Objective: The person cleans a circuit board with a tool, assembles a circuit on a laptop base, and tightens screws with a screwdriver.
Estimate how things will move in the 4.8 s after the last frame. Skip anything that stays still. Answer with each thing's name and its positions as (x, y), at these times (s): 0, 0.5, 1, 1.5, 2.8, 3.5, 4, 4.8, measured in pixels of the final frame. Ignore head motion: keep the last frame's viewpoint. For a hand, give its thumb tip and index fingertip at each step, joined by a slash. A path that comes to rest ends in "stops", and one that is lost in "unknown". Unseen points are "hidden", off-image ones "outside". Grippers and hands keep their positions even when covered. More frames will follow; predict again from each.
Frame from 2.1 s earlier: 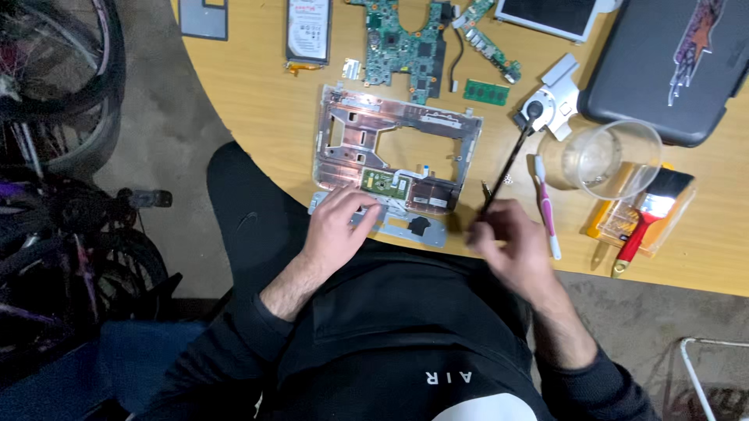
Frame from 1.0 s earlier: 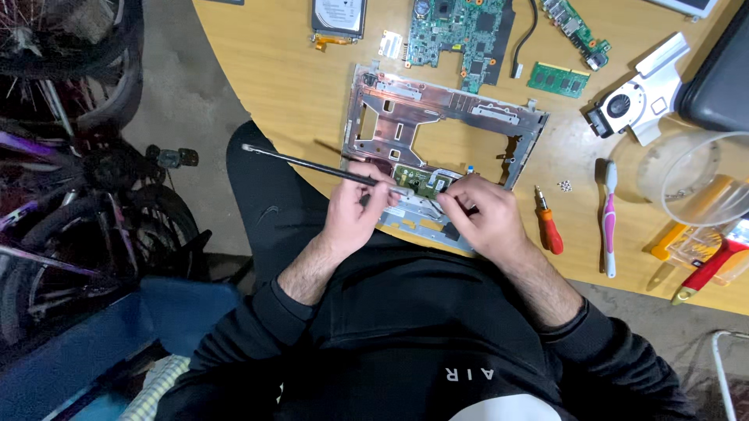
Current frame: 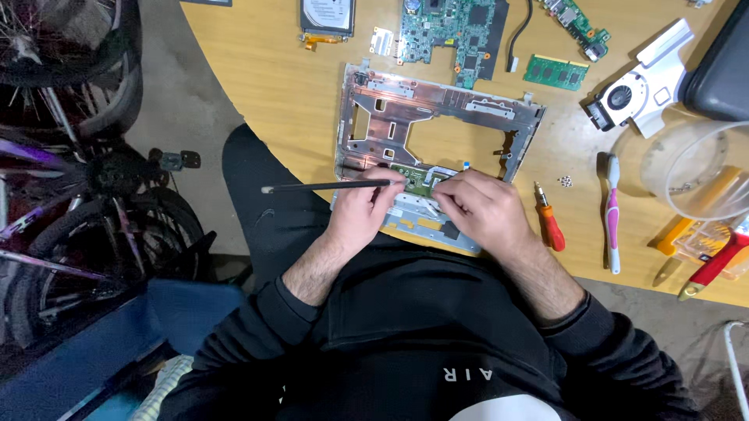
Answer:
thin black stick tool: (332, 185) (340, 193) (344, 196) (340, 197) (343, 196) (347, 195) (360, 205) (360, 209)

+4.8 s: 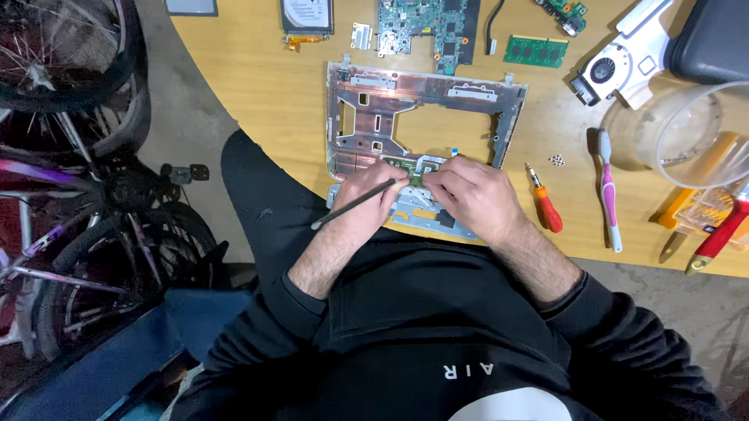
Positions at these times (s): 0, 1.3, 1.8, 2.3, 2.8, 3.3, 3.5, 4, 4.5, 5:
thin black stick tool: (356, 202) (325, 191) (339, 193) (342, 180) (343, 205) (356, 199) (355, 194) (357, 196) (357, 192) (359, 203)

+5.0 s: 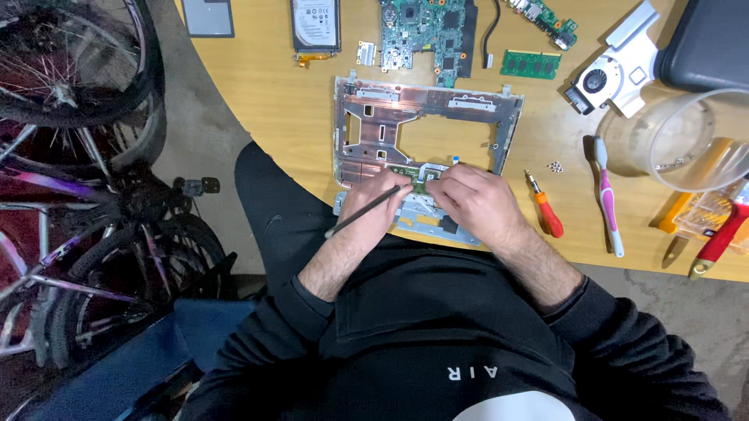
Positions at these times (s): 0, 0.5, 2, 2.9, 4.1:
thin black stick tool: (364, 209) (397, 197) (434, 143) (430, 140) (417, 154)
left hand: (409, 185)/(407, 184) (413, 203)/(395, 205) (406, 222)/(409, 194) stops
right hand: (432, 181)/(441, 194) (431, 200)/(428, 192) (401, 178)/(403, 173) (403, 178)/(403, 175) (400, 186)/(393, 180)

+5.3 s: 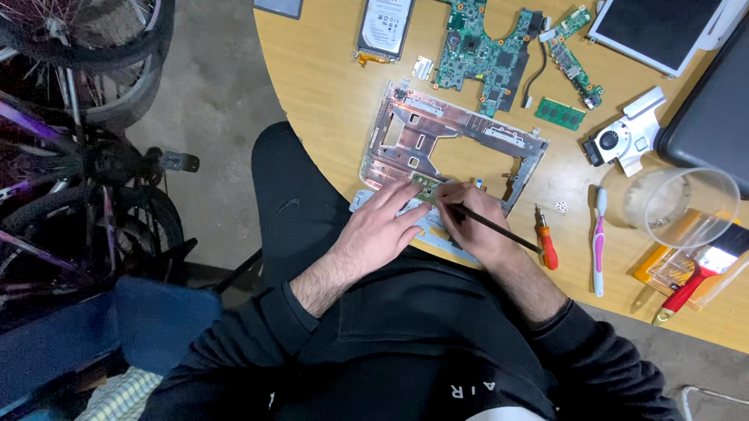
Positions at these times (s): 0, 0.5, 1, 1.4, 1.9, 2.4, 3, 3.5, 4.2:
thin black stick tool: (491, 225) (491, 230) (500, 147) (485, 146) (464, 160) (458, 167) (477, 171) (461, 174) (461, 183)
right hand: (437, 203)/(444, 201) (437, 206)/(443, 204) (446, 185)/(450, 165) (441, 187)/(438, 165) (437, 191)/(431, 177) (433, 191)/(427, 180) (437, 192)/(434, 179) (437, 196)/(431, 186) (436, 201)/(432, 192)

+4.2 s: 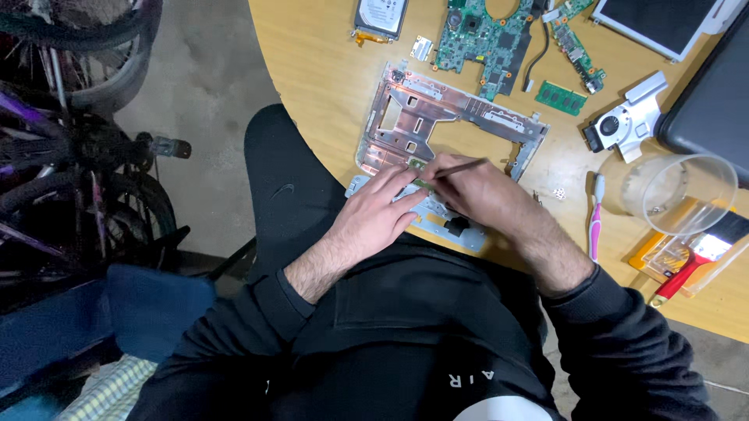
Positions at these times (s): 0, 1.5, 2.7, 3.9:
thin black stick tool: (458, 168) (494, 154) (469, 180) (464, 163)
right hand: (432, 186)/(428, 177) (443, 176)/(451, 155) (428, 183)/(433, 173) (430, 180)/(432, 166)

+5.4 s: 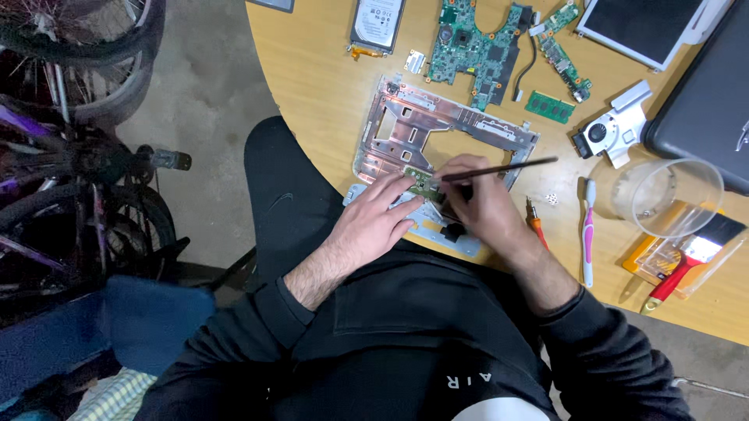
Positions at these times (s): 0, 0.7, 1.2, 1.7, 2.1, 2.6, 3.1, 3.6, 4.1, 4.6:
thin black stick tool: (495, 170) (460, 160) (459, 167) (466, 205) (462, 203) (465, 171) (452, 174) (481, 213) (455, 195) (464, 154)
right hand: (444, 184)/(443, 170) (434, 183)/(429, 168) (428, 188)/(426, 171) (430, 194)/(432, 189) (427, 197)/(429, 188) (430, 187)/(431, 174) (428, 189)/(425, 178) (433, 198)/(441, 192) (437, 191)/(440, 179) (430, 182)/(428, 169)

